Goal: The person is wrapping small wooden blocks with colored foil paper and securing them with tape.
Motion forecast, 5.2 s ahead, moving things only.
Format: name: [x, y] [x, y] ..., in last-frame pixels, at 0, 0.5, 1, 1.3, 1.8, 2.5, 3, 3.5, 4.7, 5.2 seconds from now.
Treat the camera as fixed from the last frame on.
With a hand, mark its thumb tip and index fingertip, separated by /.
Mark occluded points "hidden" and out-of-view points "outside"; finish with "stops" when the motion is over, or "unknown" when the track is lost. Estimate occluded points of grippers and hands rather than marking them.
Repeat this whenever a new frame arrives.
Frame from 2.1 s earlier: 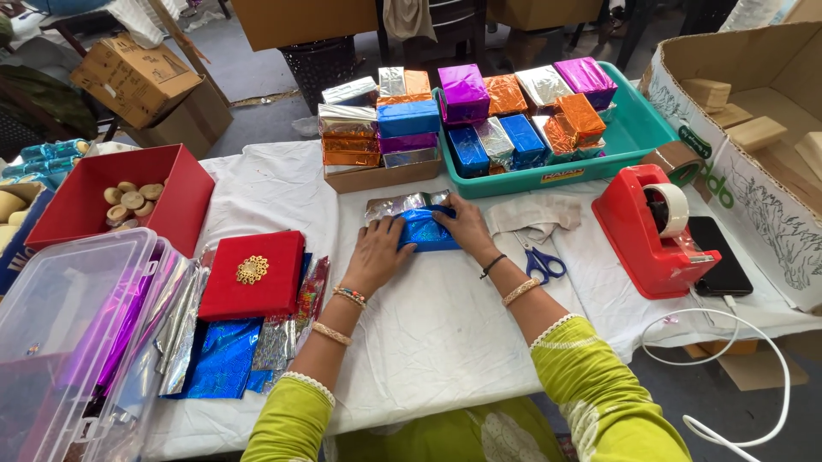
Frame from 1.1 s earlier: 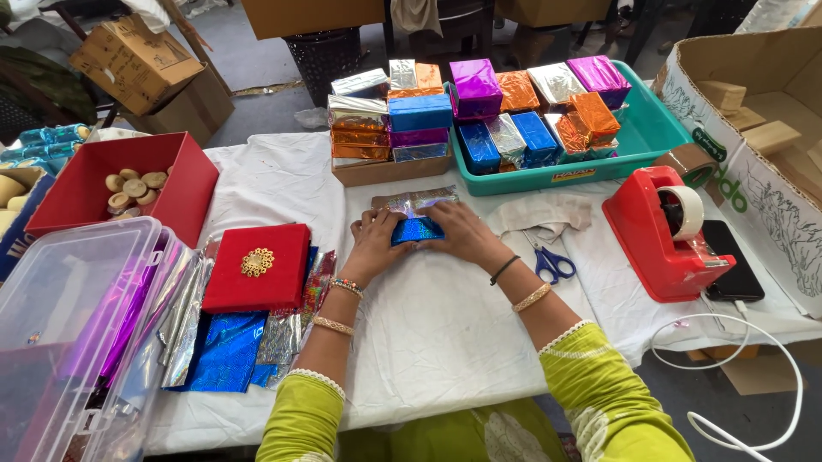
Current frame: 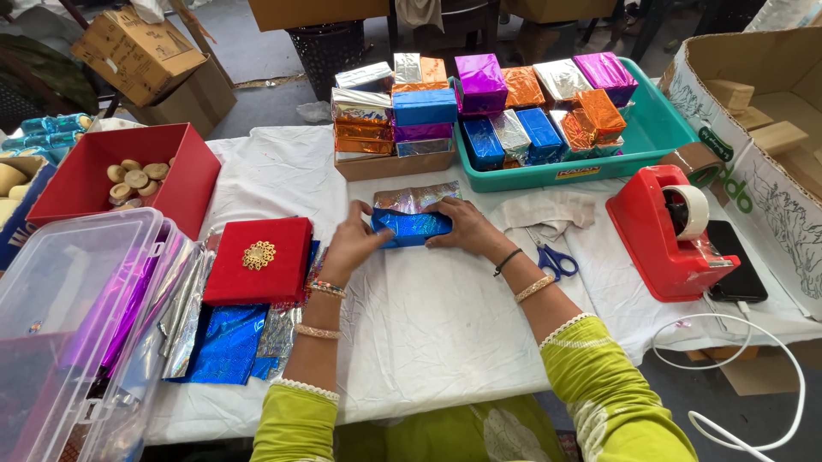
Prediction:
wooden block in blue foil: [412, 226] [418, 223] [422, 224] [426, 225] [429, 227] [426, 225] [424, 227] [413, 233] stops
left hand: [385, 231]/[369, 212] [413, 240]/[406, 207] [420, 245]/[411, 211] [423, 246]/[412, 215] [424, 247]/[414, 217] [420, 249]/[412, 216] [421, 247]/[408, 208] [391, 231]/[397, 199] [384, 233]/[389, 226] [382, 247]/[368, 208]
right hand: [427, 249]/[424, 213] [427, 248]/[424, 212] [436, 225]/[432, 207] [434, 193]/[428, 183] [428, 189]/[426, 180] [430, 203]/[431, 199] [434, 217]/[429, 211] [432, 228]/[426, 227] [434, 241]/[433, 232] [434, 240]/[434, 233]

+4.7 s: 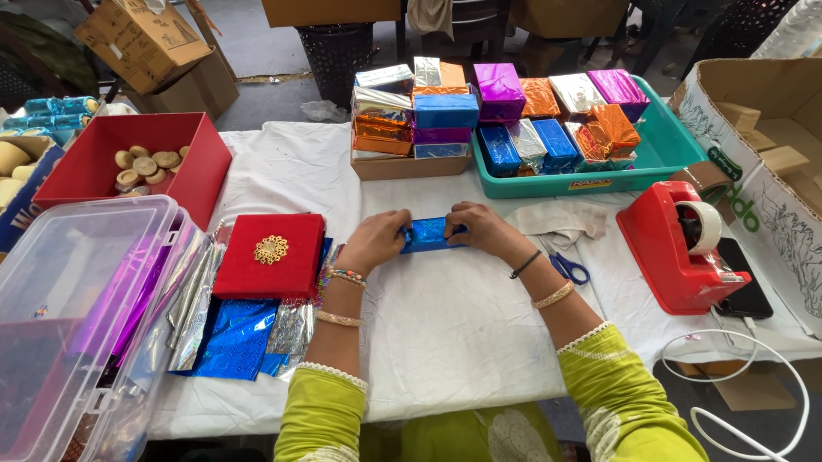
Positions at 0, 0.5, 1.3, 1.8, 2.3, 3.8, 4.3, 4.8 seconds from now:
wooden block in blue foil: [426, 234] [421, 236] [440, 236] stops
left hand: [399, 234]/[404, 228] [395, 248]/[383, 209] [432, 249]/[438, 231] [434, 247]/[437, 234] [429, 238]/[433, 233] [429, 240]/[435, 237] stops
right hand: [449, 245]/[449, 236] [450, 244]/[450, 237] [452, 248]/[454, 237] [467, 246]/[460, 230] [476, 233]/[472, 226] [484, 238]/[474, 234] [474, 245]/[476, 239] [462, 256]/[455, 238]

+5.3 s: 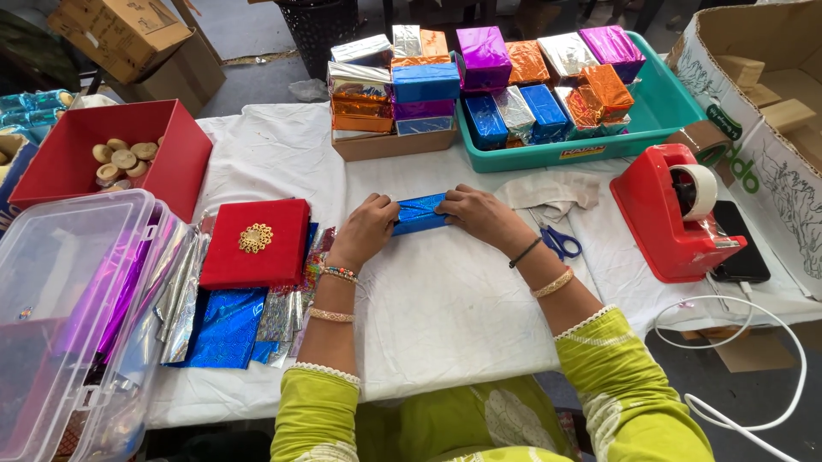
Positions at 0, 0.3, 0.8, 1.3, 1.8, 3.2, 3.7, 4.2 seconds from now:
left hand: [391, 221]/[392, 218] [386, 221]/[388, 218] [407, 229]/[418, 219] [417, 225]/[414, 224] [412, 225]/[419, 219] [413, 225]/[420, 216] stops
right hand: [444, 223]/[439, 213] [446, 221]/[441, 213] [446, 221]/[441, 214] [446, 219]/[447, 211] [452, 219]/[458, 203] [714, 221]/[724, 224] [725, 219]/[724, 223] [728, 235]/[743, 233]

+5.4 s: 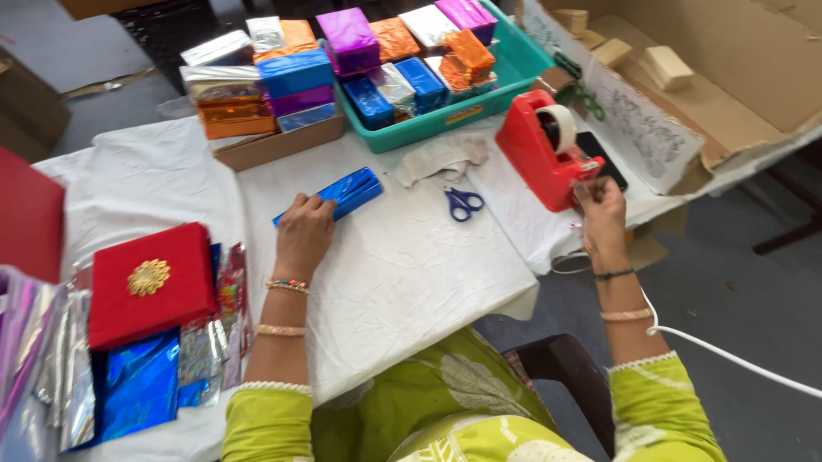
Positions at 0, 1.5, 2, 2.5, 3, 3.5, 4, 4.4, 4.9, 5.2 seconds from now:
wooden block in blue foil: [338, 196] [335, 202] [340, 202] [336, 205] [328, 210] [338, 198] [346, 173] [353, 169] [351, 182] [350, 187]
left hand: [328, 216]/[334, 207] [330, 221]/[335, 213] [331, 222]/[335, 211] [309, 207]/[308, 196] [309, 214]/[312, 210] [330, 222]/[317, 205] [345, 207]/[328, 194] [358, 217]/[328, 186] [351, 186]/[326, 156] [353, 171]/[344, 154]
right hand: [581, 183]/[586, 184] [352, 191]/[360, 181] [379, 181]/[375, 172] [368, 184]/[359, 179] [347, 218]/[335, 207] [350, 203]/[349, 173] [356, 174]/[365, 156] [360, 170]/[370, 129] [357, 186]/[360, 142] [356, 192]/[358, 148]

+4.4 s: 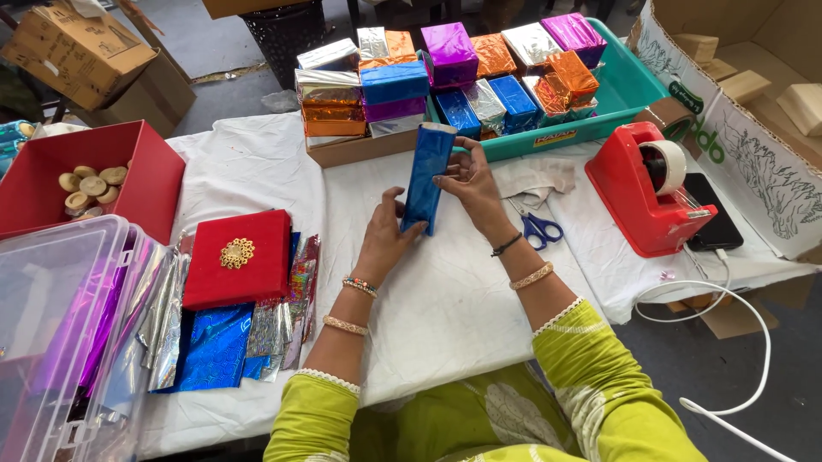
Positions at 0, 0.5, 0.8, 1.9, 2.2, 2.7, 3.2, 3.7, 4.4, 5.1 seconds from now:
wooden block in blue foil: [428, 177] [424, 189] [422, 194] [420, 199] stops
left hand: [425, 224]/[401, 190] [423, 194]/[404, 161] [427, 179]/[421, 162] [417, 175]/[415, 165] [415, 172]/[412, 163] [411, 184]/[397, 182] [413, 182]/[410, 179] [421, 186]/[419, 180] [424, 198]/[421, 182] [422, 197]/[421, 180]
right hand: [434, 179]/[450, 140] [429, 195]/[439, 152] [427, 199]/[435, 157] [428, 185]/[434, 164] [427, 192]/[424, 171] [430, 190]/[428, 166] [437, 184]/[433, 157] [440, 179]/[438, 153] [419, 166]/[416, 141] [418, 169]/[417, 146]

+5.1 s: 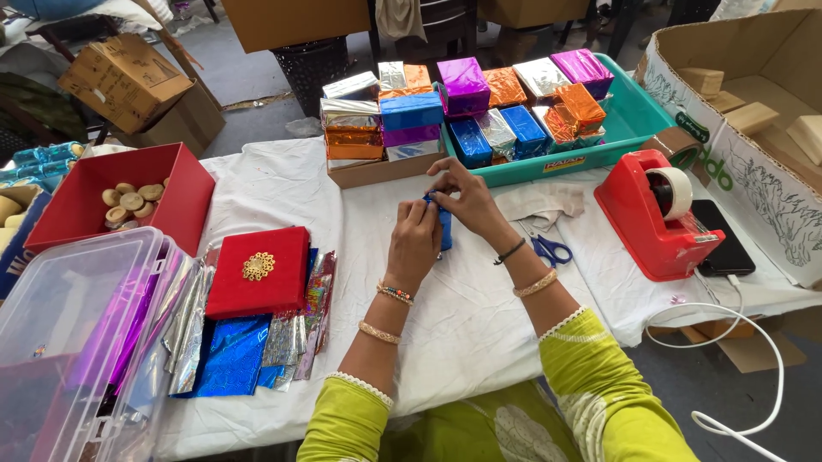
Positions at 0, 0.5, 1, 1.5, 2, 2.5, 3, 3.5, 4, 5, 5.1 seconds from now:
right hand: [433, 193]/[432, 171] [439, 205]/[433, 165] [436, 214]/[430, 178] [437, 207]/[430, 189] [445, 207]/[441, 192] [470, 218]/[474, 208] [687, 212]/[699, 215] [695, 209]/[705, 214] [697, 212]/[708, 215] [712, 214]/[739, 199] [711, 214]/[738, 201]

